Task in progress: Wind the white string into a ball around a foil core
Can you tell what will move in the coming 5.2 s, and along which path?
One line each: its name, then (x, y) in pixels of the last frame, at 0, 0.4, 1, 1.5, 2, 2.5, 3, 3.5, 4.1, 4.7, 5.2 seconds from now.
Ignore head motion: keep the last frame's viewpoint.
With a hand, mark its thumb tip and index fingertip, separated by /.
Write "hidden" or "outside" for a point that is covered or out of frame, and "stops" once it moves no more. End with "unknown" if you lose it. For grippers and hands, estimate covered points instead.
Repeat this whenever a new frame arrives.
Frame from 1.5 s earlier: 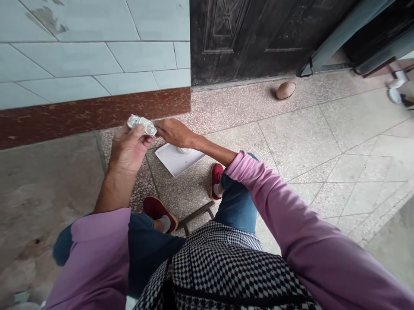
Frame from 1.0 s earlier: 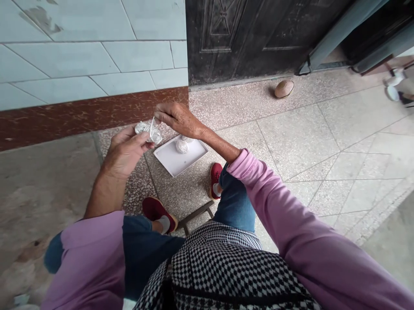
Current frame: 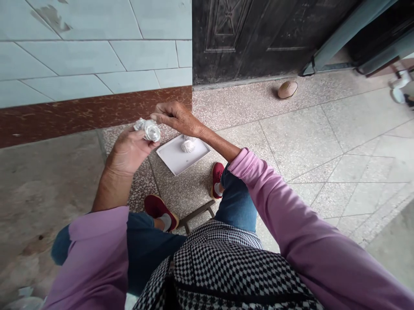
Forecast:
white string bundle on foil core: (149, 130) (120, 119) (149, 135) (151, 133) (144, 129) (152, 134) (155, 131) (143, 126) (161, 133) (148, 127) (148, 126)
left hand: (148, 132)/(143, 126) (127, 123)/(112, 119) (148, 140)/(147, 134) (154, 140)/(149, 135) (140, 130)/(143, 127) (151, 137)/(146, 124) (159, 137)/(146, 128) (147, 132)/(129, 128) (160, 135)/(154, 127) (157, 134)/(142, 125) (152, 136)/(139, 124)
right hand: (142, 98)/(166, 125) (139, 146)/(153, 155) (155, 118)/(163, 131) (144, 114)/(160, 131) (147, 130)/(156, 139) (154, 131)/(162, 142) (151, 119)/(158, 133) (156, 141)/(163, 148) (156, 117)/(166, 125) (152, 140)/(162, 147) (160, 135)/(167, 142)

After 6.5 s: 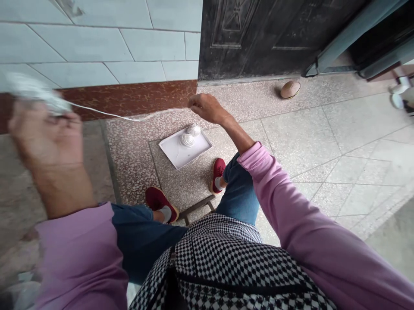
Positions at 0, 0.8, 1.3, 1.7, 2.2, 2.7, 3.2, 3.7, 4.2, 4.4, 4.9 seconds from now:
white string bundle on foil core: hidden (166, 130) (152, 117) (162, 121) (168, 131) (153, 117) (162, 130) (168, 126) (152, 117) (160, 125) (157, 114)
right hand: (190, 105)/(187, 111) (157, 114)/(169, 125) (162, 134)/(170, 139) (162, 106)/(176, 120) (162, 118)/(176, 126) (162, 123)/(167, 132) (158, 122)/(173, 129) (160, 109)/(177, 118) (161, 131)/(168, 139) (153, 116)/(170, 128) (156, 123)/(169, 127)

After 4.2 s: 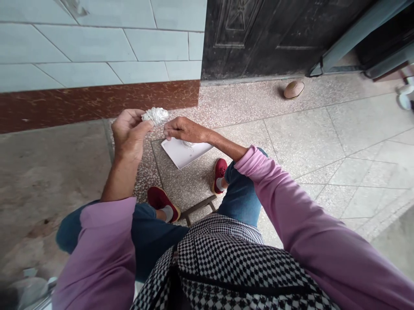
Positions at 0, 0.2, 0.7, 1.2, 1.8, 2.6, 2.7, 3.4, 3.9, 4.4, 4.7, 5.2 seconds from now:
white string bundle on foil core: (155, 116) (163, 125) (160, 114) (163, 120) (151, 116) (134, 109) (146, 113) (145, 113) (170, 126) (164, 121) (153, 117) (164, 124)
left hand: (154, 123)/(143, 115) (163, 130)/(154, 121) (162, 123)/(146, 113) (171, 135)/(163, 117) (162, 125)/(155, 116) (149, 115)/(130, 111) (157, 118)/(135, 115) (154, 120)/(136, 112) (173, 134)/(160, 120) (166, 129)/(156, 113) (161, 125)/(144, 112) (166, 133)/(156, 119)
right hand: (164, 131)/(171, 139) (157, 116)/(173, 128) (159, 123)/(172, 126) (148, 123)/(171, 131) (156, 125)/(167, 134) (151, 124)/(170, 137) (149, 126)/(169, 140) (160, 136)/(169, 144) (162, 102)/(173, 119) (165, 118)/(173, 126) (159, 132)/(171, 140) (159, 108)/(173, 123)

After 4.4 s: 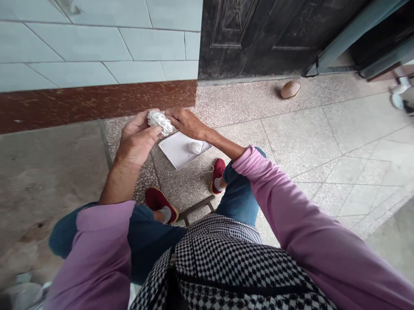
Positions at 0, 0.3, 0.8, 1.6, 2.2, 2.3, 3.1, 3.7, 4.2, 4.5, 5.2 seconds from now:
white string bundle on foil core: (160, 121) (149, 118) (160, 125) (168, 130) (147, 120) (147, 122) (146, 114) (158, 122) (141, 118) (154, 134) (106, 119)
left hand: (163, 130)/(152, 113) (158, 126)/(140, 113) (163, 134)/(153, 119) (173, 139)/(160, 123) (158, 121)/(138, 114) (163, 126)/(146, 116) (153, 126)/(137, 112) (162, 132)/(147, 118) (153, 122)/(127, 118) (168, 140)/(148, 127) (115, 124)/(102, 115)
right hand: (161, 119)/(169, 126) (156, 133)/(168, 141) (155, 109)/(170, 124) (158, 98)/(172, 118) (157, 134)/(166, 143) (154, 129)/(165, 139) (159, 132)/(169, 139) (158, 112)/(172, 123) (144, 129)/(161, 138) (137, 108)/(161, 124) (112, 142)/(139, 148)

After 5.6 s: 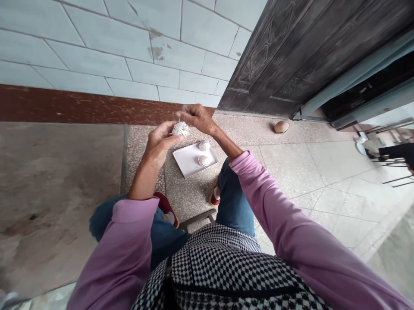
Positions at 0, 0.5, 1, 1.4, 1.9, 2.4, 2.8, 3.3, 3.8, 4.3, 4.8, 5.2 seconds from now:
white string bundle on foil core: (180, 130) (167, 112) (191, 120) (191, 121) (182, 122) (175, 111) (162, 109) (181, 120) (186, 133) (186, 130) (192, 117) (193, 116)
left hand: (185, 137)/(179, 125) (173, 113)/(159, 110) (197, 118)/(186, 118) (193, 120)/(188, 118) (186, 128)/(178, 119) (177, 116)/(175, 104) (165, 111)/(161, 105) (185, 123)/(178, 111) (186, 130)/(183, 120) (191, 122)/(185, 126) (192, 129)/(186, 123) (182, 122)/(177, 109)
right hand: (163, 107)/(187, 120) (168, 119)/(181, 130) (184, 107)/(197, 116) (184, 110)/(199, 122) (182, 129)/(194, 135) (188, 116)/(199, 125) (202, 134)/(198, 128) (181, 126)/(177, 114) (184, 142)/(181, 132) (182, 133)/(188, 129) (192, 121)/(185, 111) (189, 116)/(187, 113)

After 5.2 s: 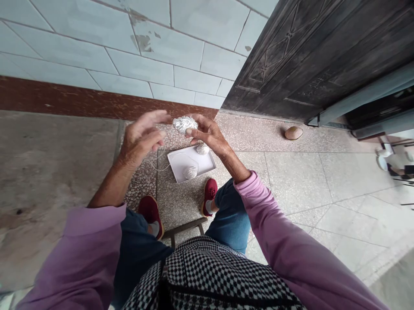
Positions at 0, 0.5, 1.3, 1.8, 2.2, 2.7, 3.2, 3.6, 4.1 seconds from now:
white string bundle on foil core: (185, 125) (189, 123) (191, 115) (185, 136) (178, 140) (189, 126) (180, 139) (188, 123) (184, 143)
left hand: (168, 133)/(166, 115) (178, 139)/(177, 143) (182, 131)/(177, 137) (179, 136)/(174, 141) (181, 131)/(171, 135) (182, 137)/(178, 140) (180, 134)/(175, 137) (183, 138)/(181, 143) (177, 138)/(171, 139)
right hand: (178, 127)/(179, 119) (183, 131)/(182, 119) (182, 118)/(184, 107) (183, 144)/(179, 137) (177, 150)/(173, 131) (184, 134)/(182, 125) (179, 147)/(172, 126) (183, 129)/(181, 114) (181, 149)/(179, 141)

